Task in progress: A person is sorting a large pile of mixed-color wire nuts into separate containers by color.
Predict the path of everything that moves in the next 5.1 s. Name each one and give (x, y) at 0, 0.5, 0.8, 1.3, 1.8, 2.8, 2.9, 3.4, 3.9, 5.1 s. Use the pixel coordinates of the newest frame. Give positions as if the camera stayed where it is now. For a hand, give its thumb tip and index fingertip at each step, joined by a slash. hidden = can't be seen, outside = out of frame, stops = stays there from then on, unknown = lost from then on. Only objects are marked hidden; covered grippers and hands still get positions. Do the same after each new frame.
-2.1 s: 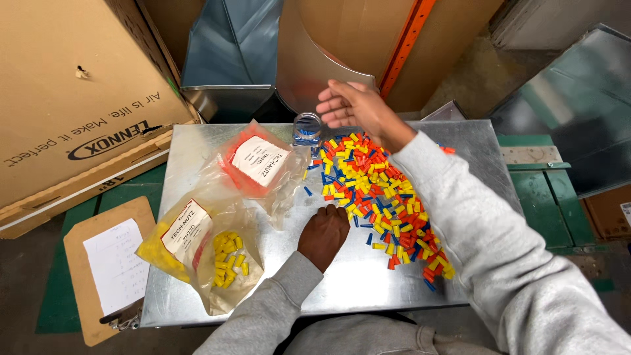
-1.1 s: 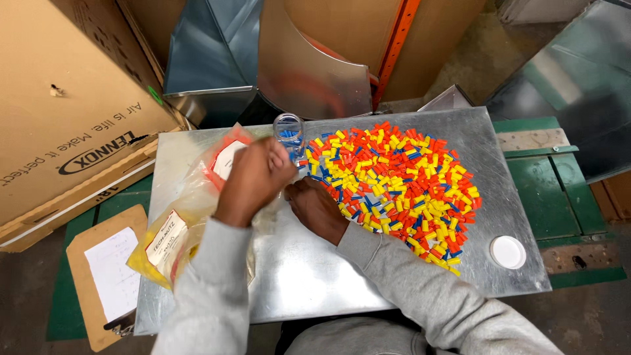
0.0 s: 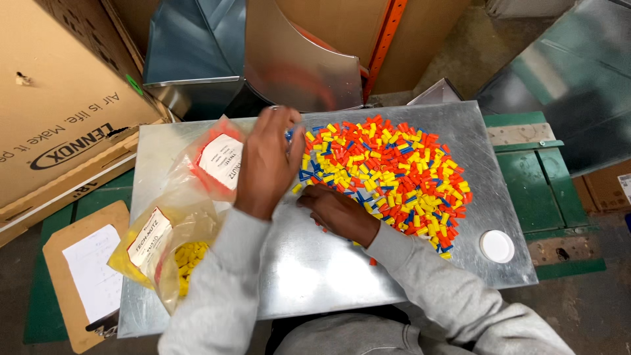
left hand: (297, 131)/(296, 123) (297, 221)/(301, 219) (301, 188)/(303, 178) (303, 184)/(301, 171) (301, 191)/(298, 176) (293, 200)/(293, 186) (293, 199)/(295, 190) (289, 195)/(292, 188) (288, 193)/(289, 188) (303, 115)/(301, 116)
right hand: (313, 215)/(298, 211) (322, 211)/(314, 210) (290, 127)/(284, 119) (293, 113)/(284, 111) (311, 173)/(306, 167) (313, 172)/(311, 168) (316, 169)/(314, 167) (311, 168)/(309, 166) (311, 168)/(307, 168) (365, 150)/(355, 145)

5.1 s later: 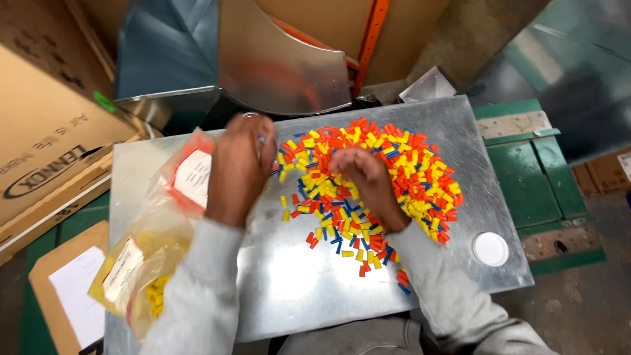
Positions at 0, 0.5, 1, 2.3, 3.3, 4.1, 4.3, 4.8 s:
handful of orange wire nuts: hidden (363, 269) hidden (407, 304) (391, 292) (395, 285) (407, 285) (415, 280)
left hand: (270, 134)/(268, 134) (330, 241)/(322, 223) (312, 242)/(311, 229) (361, 280)/(379, 265) (340, 281)/(355, 264) (379, 263)/(381, 246) (385, 251)/(390, 235) (378, 249)/(389, 240)
right hand: (343, 164)/(333, 158) (355, 274)/(355, 259) (391, 242)/(385, 222) (408, 292)/(387, 282) (391, 281)/(370, 273) (402, 272)/(381, 271) (416, 272)/(391, 268) (423, 266)/(402, 265)

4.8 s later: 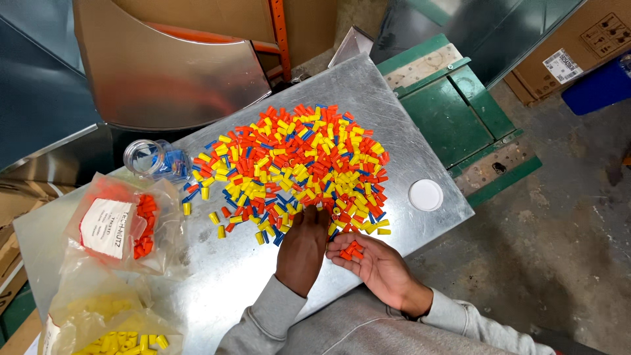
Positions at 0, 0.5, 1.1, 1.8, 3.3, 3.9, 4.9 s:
handful of orange wire nuts: (352, 251) (343, 249) (272, 253) hidden hidden hidden hidden
handful of orange wire nuts: hidden hidden hidden hidden (310, 239) (312, 245) (295, 235)
left hand: (317, 231)/(324, 219) (310, 232)/(311, 231) (246, 261)/(246, 244) (143, 279)/(114, 264) (264, 210)/(267, 193) (262, 219)/(265, 202) (299, 249)/(302, 228)
right hand: (356, 236)/(337, 241) (347, 232)/(329, 238) (268, 236)/(257, 235) (137, 190)/(138, 202) (311, 219)/(293, 220) (311, 228)/(296, 228) (305, 211)/(293, 217)

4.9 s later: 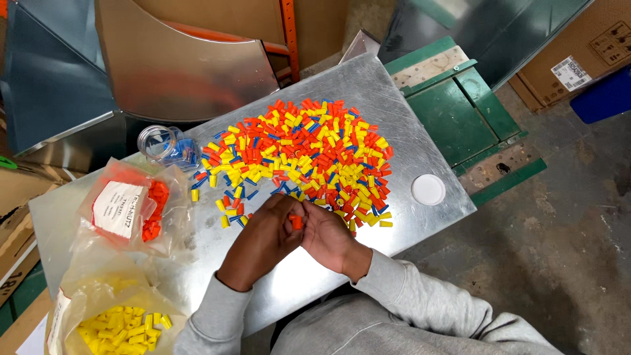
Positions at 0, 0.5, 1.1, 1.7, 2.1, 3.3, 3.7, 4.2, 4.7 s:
handful of orange wire nuts: (296, 222) (321, 222) (313, 234) (321, 224) (319, 224) (290, 215) (250, 212) (139, 207) hidden
left hand: (299, 234)/(303, 214) (238, 219)/(240, 198) (261, 220)/(262, 213) (278, 212)/(284, 195) (282, 208)/(284, 192) (270, 218)/(275, 206) (191, 232)/(171, 215) (166, 240)/(124, 230) (232, 197)/(228, 181)
right hand: (307, 200)/(295, 205) (326, 202)/(305, 203) (315, 215)/(297, 219) (325, 209)/(305, 209) (324, 208)/(303, 208) (293, 195)/(277, 197) (250, 193)/(231, 198) (156, 157)/(131, 196) (278, 195)/(268, 199)

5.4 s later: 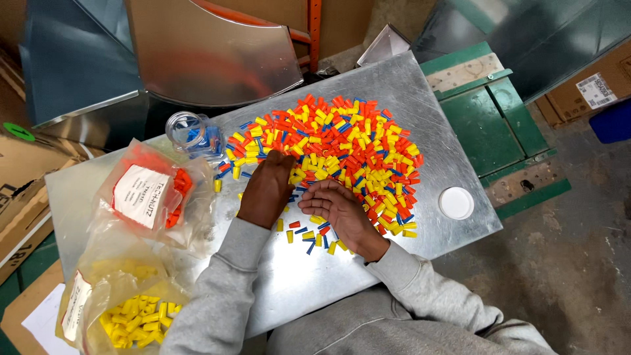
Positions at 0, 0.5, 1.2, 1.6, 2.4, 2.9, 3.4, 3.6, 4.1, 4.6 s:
handful of yellow wire nuts: hidden (299, 180) (295, 183) (302, 184) (300, 191) (275, 212) (148, 317) hidden hidden hidden
left hand: (291, 183)/(295, 160) (293, 184)/(300, 173) (295, 188)/(302, 170) (291, 192)/(296, 168) (287, 189)/(291, 172) (189, 228)/(183, 201) (215, 339)/(228, 316) (248, 344)/(253, 337) (235, 218)/(229, 199) (228, 215)/(234, 197)
right hand: (320, 190)/(309, 188) (319, 184)/(308, 179) (309, 171)/(295, 172) (310, 167)/(296, 165) (306, 172)/(292, 170) (278, 195)/(259, 197) (144, 276)/(127, 307) (154, 277)/(135, 296) (252, 278)/(241, 279) (267, 260)/(259, 260)

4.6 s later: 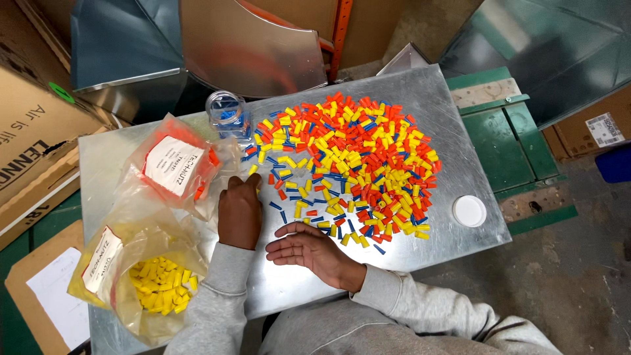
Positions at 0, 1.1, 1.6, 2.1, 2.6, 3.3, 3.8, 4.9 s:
handful of yellow wire nuts: hidden (302, 244) (345, 256) (342, 260) (357, 262) (355, 254) (355, 249) (154, 283)
left hand: (250, 194)/(257, 178) (285, 225)/(286, 217) (316, 223)/(310, 200) (307, 242)/(309, 228) (334, 220)/(347, 203) (324, 213)/(343, 194) (322, 197)/(329, 181) outside
right hand: (286, 238)/(277, 238) (303, 229)/(290, 230) (350, 237)/(332, 243) (342, 243)/(331, 250) (356, 240)/(342, 243) (357, 235)/(341, 237) (357, 230)/(342, 231) (148, 257)/(139, 277)

